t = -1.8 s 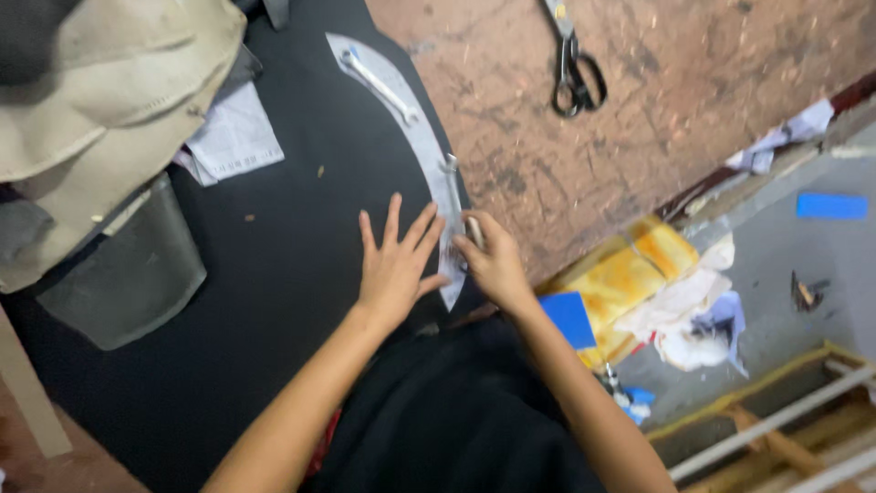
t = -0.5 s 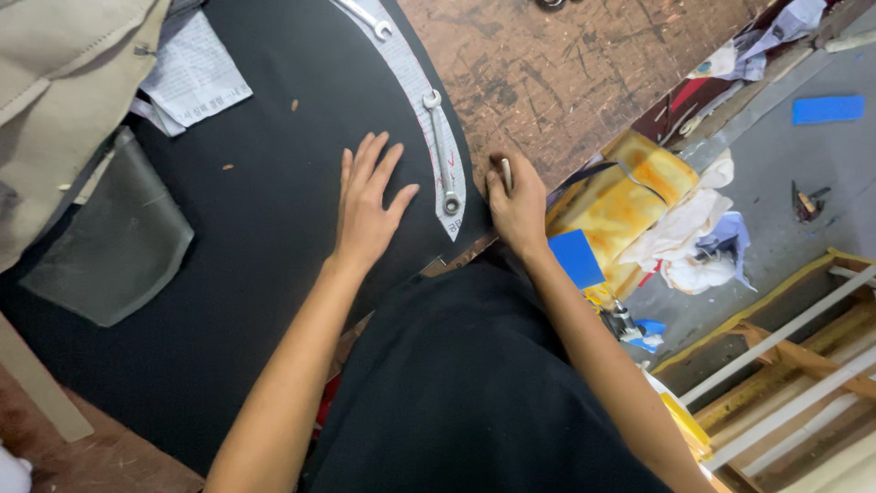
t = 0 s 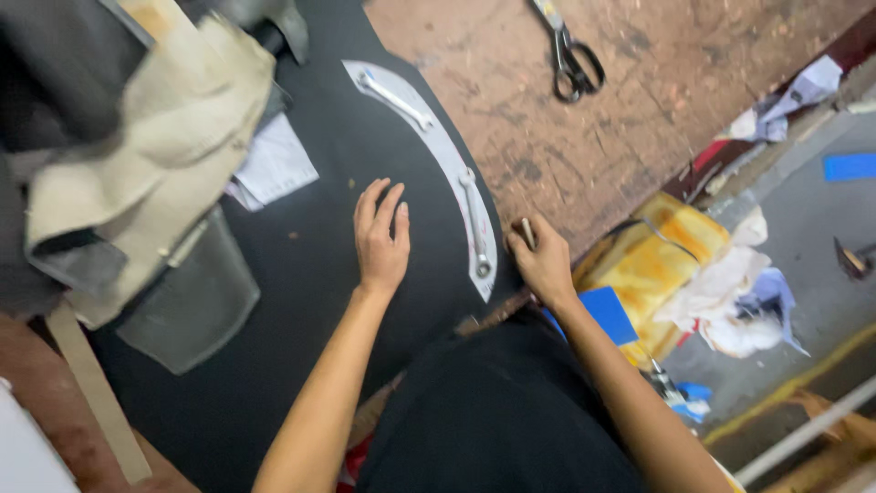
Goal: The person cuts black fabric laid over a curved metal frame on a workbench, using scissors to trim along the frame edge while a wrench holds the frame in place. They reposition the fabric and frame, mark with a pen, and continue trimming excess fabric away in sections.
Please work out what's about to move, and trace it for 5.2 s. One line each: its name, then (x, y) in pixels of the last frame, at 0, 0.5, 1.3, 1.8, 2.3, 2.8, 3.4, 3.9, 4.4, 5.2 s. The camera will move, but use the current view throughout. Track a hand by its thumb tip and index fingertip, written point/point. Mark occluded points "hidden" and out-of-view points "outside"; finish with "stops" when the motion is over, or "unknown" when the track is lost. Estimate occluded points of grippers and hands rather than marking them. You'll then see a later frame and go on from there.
pale marking pencil: (528, 233) (482, 182) (499, 209) (500, 210) (501, 208) (497, 206) (500, 206) (465, 158) (421, 114) (539, 177)
curved newspaper template: (446, 151) (443, 158) (443, 173) (444, 170) (447, 167) (446, 166) (447, 162) (443, 151) (412, 107) (448, 147)
left hand: (403, 207)/(400, 186) (371, 98)/(376, 80) (380, 94)/(382, 82) (382, 104)/(384, 90) (387, 101)/(391, 85) (393, 94)/(387, 89) (387, 85)/(373, 62) (341, 69)/(345, 51) (340, 107)/(345, 78) (418, 216)/(417, 190)
right hand: (512, 231)/(517, 222) (464, 193)/(473, 169) (482, 216)/(489, 194) (483, 218)/(492, 195) (483, 215)/(492, 195) (481, 213)/(491, 193) (483, 215)/(492, 192) (455, 169)/(460, 147) (416, 119)/(421, 114) (544, 184)/(545, 170)

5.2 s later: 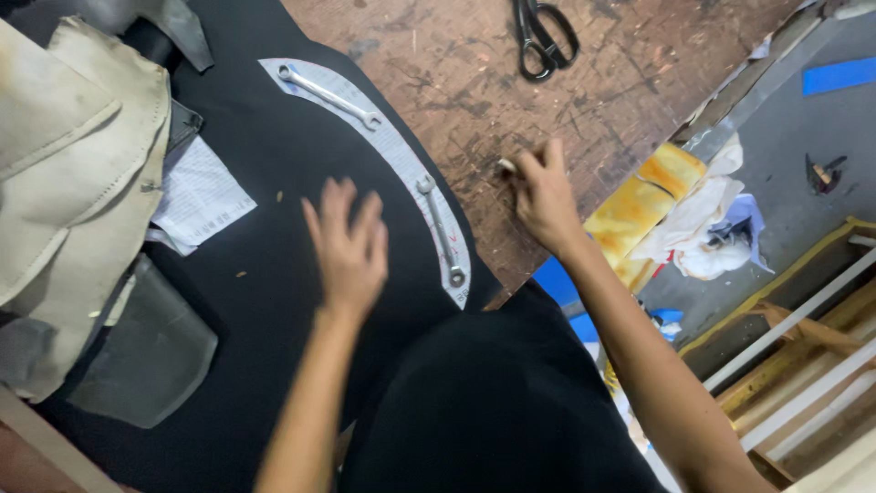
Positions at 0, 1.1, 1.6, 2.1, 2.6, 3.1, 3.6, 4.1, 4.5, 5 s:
pale marking pencil: (508, 166) (614, 69) stops
right hand: (514, 171)/(514, 156) (537, 44)/outside (540, 40)/outside (485, 171)/(495, 137) (460, 237)/(489, 205) (458, 242)/(489, 204) (462, 258)/(493, 218) (471, 266)/(496, 232) (532, 172)/(537, 164) (551, 39)/(552, 14)

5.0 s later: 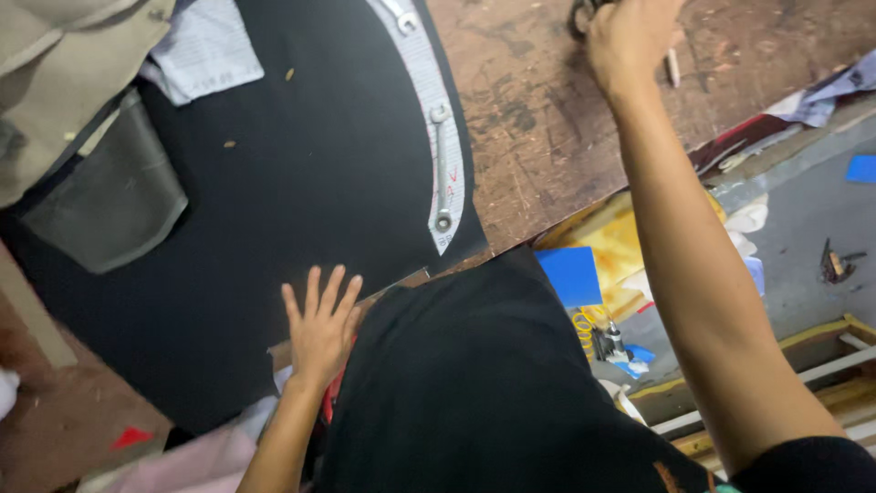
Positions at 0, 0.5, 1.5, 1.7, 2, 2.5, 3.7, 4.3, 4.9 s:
black-handled tailor scissors: (583, 14) (594, 1) (451, 361) (452, 350) (465, 339) (466, 331) (459, 313) (454, 350) (421, 349)
left hand: (357, 309)/(356, 279) (308, 321)/(310, 299) (419, 237)/(425, 221) (419, 236)/(423, 219) (412, 231)/(418, 217) (409, 236)/(413, 221) (407, 236)/(413, 222) (401, 256)/(433, 243) (398, 274)/(416, 267)
right hand: (618, 8)/outside (597, 11)/outside (454, 422)/(446, 392) (456, 402)/(450, 376) (484, 394)/(477, 365) (488, 392)/(477, 359) (478, 372)/(472, 346) (460, 414)/(455, 391) (404, 407)/(395, 379)

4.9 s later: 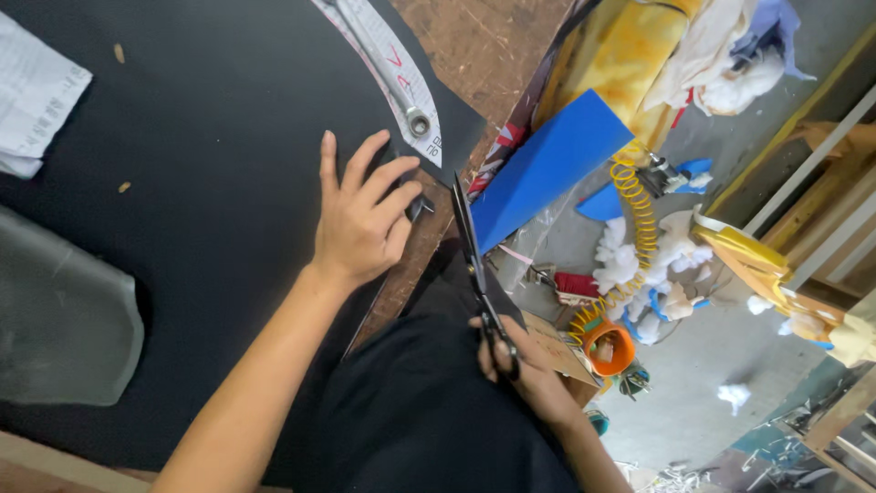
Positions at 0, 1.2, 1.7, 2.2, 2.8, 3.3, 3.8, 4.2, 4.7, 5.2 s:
black-handled tailor scissors: (478, 277) (458, 265) (461, 252) (467, 237) (471, 217) (474, 199) (485, 185) (493, 171) (491, 143) (479, 108)
left hand: (401, 211)/(415, 190) (420, 184)/(424, 158) (418, 187)/(424, 158) (421, 187)/(425, 155) (419, 186)/(423, 154) (421, 182)/(424, 152) (420, 181)/(422, 149) (421, 184)/(425, 152) (422, 187)/(424, 152) (422, 191)/(423, 151)
right hand: (497, 344)/(470, 324) (457, 329)/(447, 308) (463, 319)/(451, 298) (471, 309)/(461, 286) (484, 292)/(472, 269) (487, 270)/(477, 249) (504, 249)/(489, 231) (516, 228)/(500, 212) (523, 201)/(505, 186) (521, 169)/(503, 157)

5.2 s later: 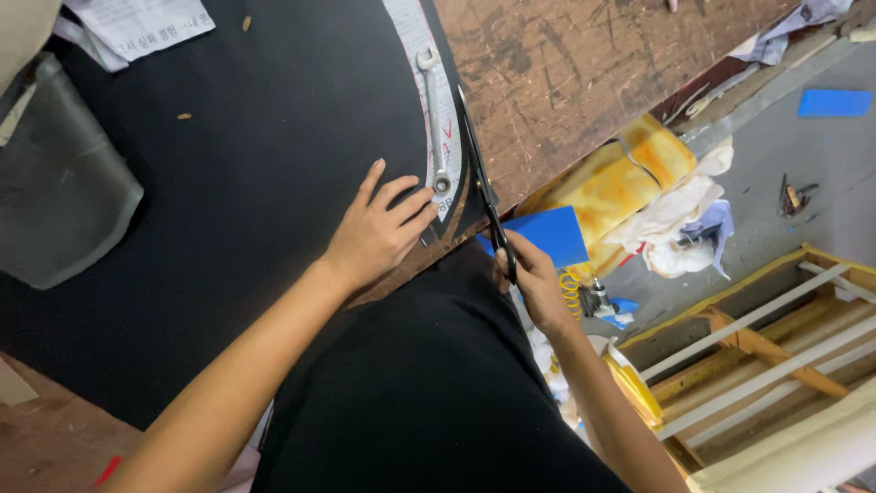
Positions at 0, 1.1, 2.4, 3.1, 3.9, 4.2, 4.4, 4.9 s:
black-handled tailor scissors: (487, 194) (484, 153) (476, 104) (468, 65) (459, 20) (456, 4) (460, 2) outside
left hand: (416, 235)/(433, 207) (416, 234)/(433, 208) (400, 29)/outside (401, 32)/outside (390, 4)/outside stops
right hand: (497, 254)/(487, 238) (504, 212)/(490, 199) (500, 168)/(485, 158) (496, 132)/(483, 124) (495, 87)/(479, 81) (498, 71)/(481, 68) (499, 61)/(483, 60) (520, 28)/(503, 26)

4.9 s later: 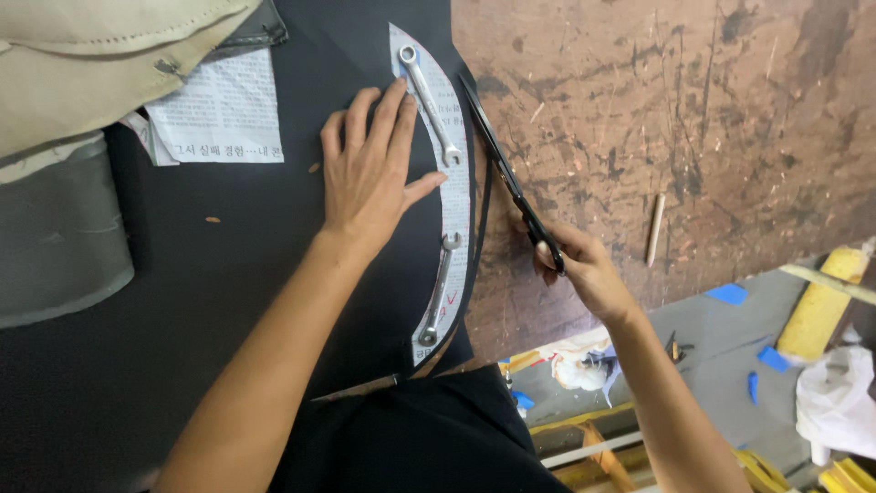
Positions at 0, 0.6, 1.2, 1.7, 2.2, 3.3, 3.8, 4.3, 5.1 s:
black-handled tailor scissors: (508, 178) (513, 144) (512, 125) (511, 99) (499, 80) (564, 334) (491, 380) (422, 435) (361, 406)
large black fabric sheet: (233, 267) (233, 267) (233, 267) (233, 267) (233, 267) (233, 267) (233, 267) (252, 284) (268, 260)
thin black fabric offcut: (472, 281) (472, 281) (472, 281) (472, 281) (472, 281) (560, 258) hidden hidden hidden
left hand: (440, 183)/(406, 102) (442, 184)/(406, 101) (440, 181)/(406, 99) (441, 181)/(405, 99) (440, 180)/(404, 98) (528, 85)/(554, 69) (444, 210)/(453, 176) (384, 377)/(396, 365) (367, 358)/(367, 346)
right hand: (538, 248)/(524, 227) (557, 210)/(536, 192) (560, 180)/(539, 167) (560, 144)/(542, 135) (558, 127)/(537, 113) (572, 395)/(545, 366) (506, 440)/(483, 417) outside/(415, 473) (338, 472)/(328, 437)

